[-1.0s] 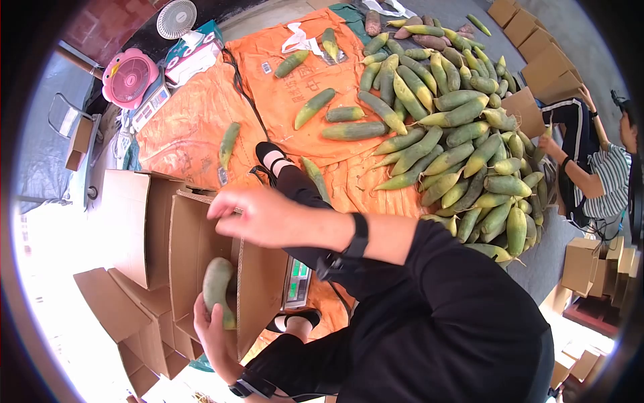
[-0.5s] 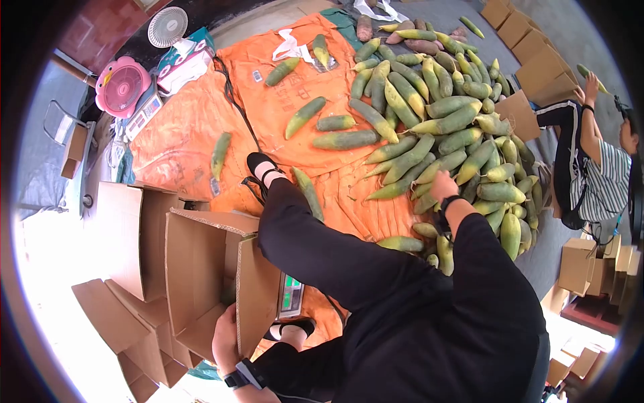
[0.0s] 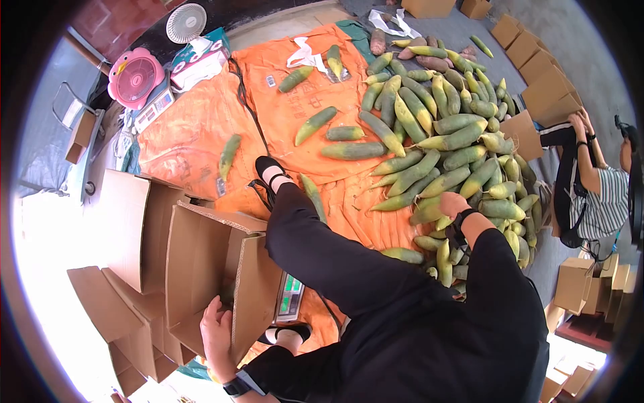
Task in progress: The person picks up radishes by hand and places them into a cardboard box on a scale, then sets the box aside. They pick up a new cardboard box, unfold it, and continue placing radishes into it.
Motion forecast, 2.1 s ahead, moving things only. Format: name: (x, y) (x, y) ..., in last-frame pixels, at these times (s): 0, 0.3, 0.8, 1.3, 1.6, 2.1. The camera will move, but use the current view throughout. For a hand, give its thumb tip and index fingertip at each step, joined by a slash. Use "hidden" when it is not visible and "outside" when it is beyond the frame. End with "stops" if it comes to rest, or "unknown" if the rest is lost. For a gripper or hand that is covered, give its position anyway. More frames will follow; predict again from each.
yellow-green radish: (430, 211) (394, 203) (187, 249) (221, 308) (236, 311) hidden
left hand: (226, 315)/(217, 299) (218, 311)/(209, 297) (207, 315)/(171, 296) (233, 327)/(217, 305) (238, 330)/(228, 311) (218, 314)/(210, 300)
right hand: (442, 204)/(443, 203) (406, 182)/(403, 178) (212, 224)/(196, 219) (214, 274)/(204, 261) (308, 192)/(303, 187) (417, 221)/(416, 221)

